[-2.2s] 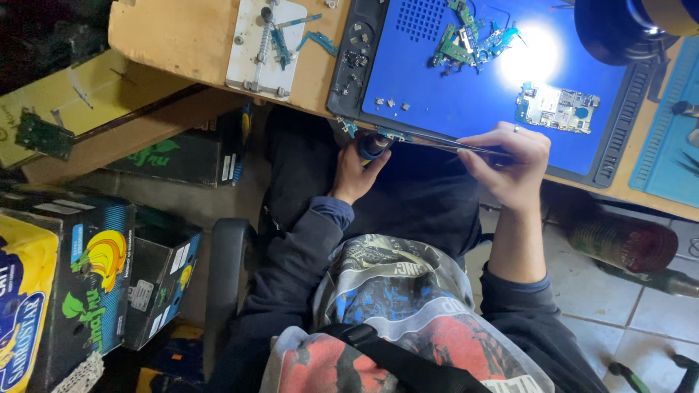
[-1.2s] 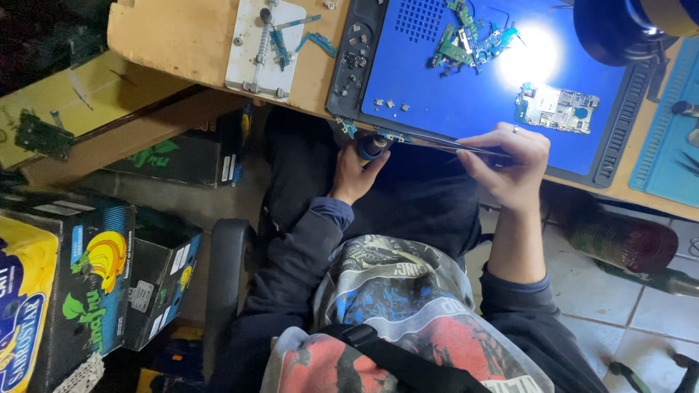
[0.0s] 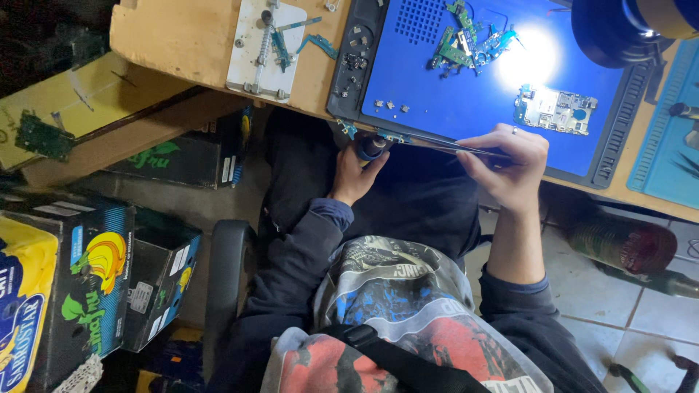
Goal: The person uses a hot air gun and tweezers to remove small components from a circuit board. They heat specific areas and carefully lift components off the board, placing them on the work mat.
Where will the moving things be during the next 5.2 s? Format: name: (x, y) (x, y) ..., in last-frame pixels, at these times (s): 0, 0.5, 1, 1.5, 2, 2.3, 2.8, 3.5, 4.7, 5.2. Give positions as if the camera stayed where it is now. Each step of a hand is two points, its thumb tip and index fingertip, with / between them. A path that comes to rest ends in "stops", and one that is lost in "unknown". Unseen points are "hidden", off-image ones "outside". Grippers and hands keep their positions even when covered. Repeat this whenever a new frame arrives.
right hand: (454, 151)/(460, 144) (454, 151)/(460, 144) (445, 155)/(451, 148) stops

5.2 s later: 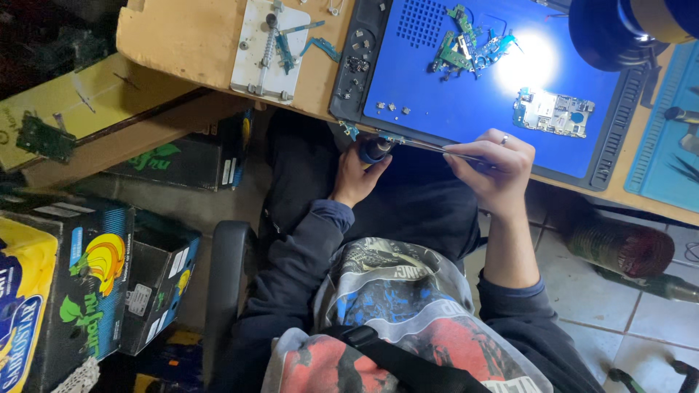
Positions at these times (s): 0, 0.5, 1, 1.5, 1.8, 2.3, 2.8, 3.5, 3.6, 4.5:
hot air gun: (375, 150) (375, 149) (375, 150) (375, 149) (375, 150) (374, 150) (372, 150) (335, 155) stops
metal tweezers: (442, 150) (441, 150) (442, 150) (444, 150) (447, 149) (458, 141) (466, 141) (452, 177) (453, 181) (447, 158)
left hand: (391, 157)/(374, 140) (390, 157)/(375, 139) (388, 157)/(374, 141) (390, 158)/(373, 140) (390, 158)/(373, 140) (388, 158)/(372, 140) (388, 158)/(370, 141) (353, 154)/(347, 150) stops
right hand: (442, 153)/(448, 151) (442, 153)/(448, 150) (442, 154)/(449, 151) (443, 154)/(450, 150) (445, 152)/(452, 149) (454, 146)/(461, 141) (459, 146)/(469, 139) (455, 184)/(461, 178) (451, 186)/(460, 184) (450, 162)/(455, 163)

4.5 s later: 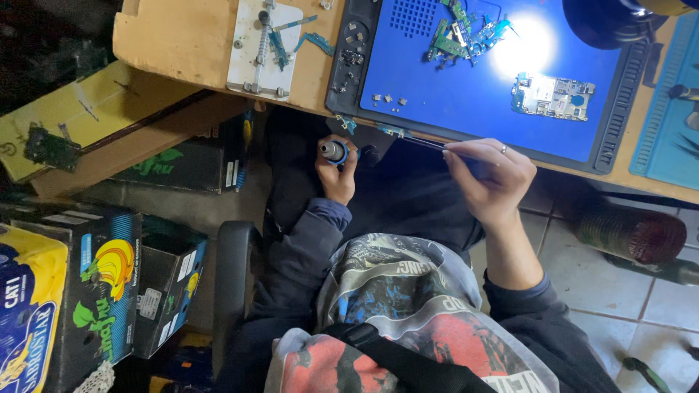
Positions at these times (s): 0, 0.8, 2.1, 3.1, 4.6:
metal tweezers: (443, 147) (456, 157) (333, 76) (689, 70) (568, 98)
small blue circuit board strip: (391, 131) (400, 152) (312, 38) stops
right hand: (446, 151)/(452, 152) (454, 154)/(458, 155) (339, 80)/(333, 75) outside (524, 120)/(527, 119)

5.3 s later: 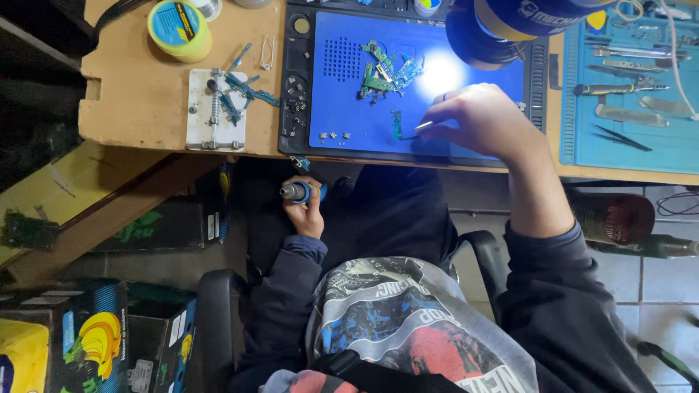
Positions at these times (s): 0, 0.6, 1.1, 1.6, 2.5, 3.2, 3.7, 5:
hot air gun: (298, 191) (297, 194) (299, 193) (299, 192) (300, 192) (309, 192) (320, 192) (335, 183)
metal tweezers: (435, 123) (424, 139) (419, 158) (402, 179) (361, 202) (384, 178) (389, 182) (381, 176)
L-shaped blue circuit board: (399, 127) (391, 128) (393, 152) (376, 174) (345, 198) (346, 166) stops
left hand: (314, 186)/(310, 184) (315, 187)/(308, 184) (315, 188)/(309, 185) (316, 188)/(311, 184) (316, 188)/(311, 184) (323, 189)/(316, 186) (334, 191)/(321, 184) (352, 185)/(333, 172)
right hand: (426, 131)/(426, 128) (395, 144)/(406, 127) (400, 157)/(404, 149) (384, 177)/(385, 168) (352, 197)/(348, 191) (359, 171)/(354, 165) (366, 170)/(359, 163) (361, 171)/(368, 161)

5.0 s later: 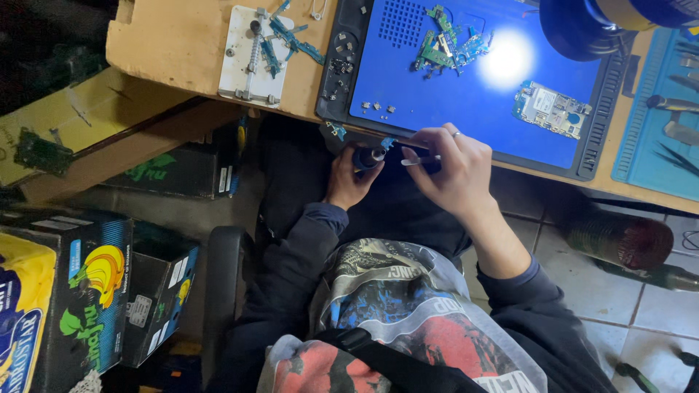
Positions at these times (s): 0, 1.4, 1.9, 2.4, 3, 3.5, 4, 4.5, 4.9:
metal tweezers: (426, 159) (466, 139) (476, 137) (473, 148) (468, 145) (463, 150) (462, 152) (456, 156) (441, 171)
right hand: (406, 151)/(415, 140) (467, 147)/(479, 145) (475, 145)/(485, 141) (473, 156)/(484, 150) (469, 154)/(476, 147) (466, 158)/(474, 154) (462, 159)/(472, 154) (459, 161)/(469, 158) (444, 179)/(452, 177)

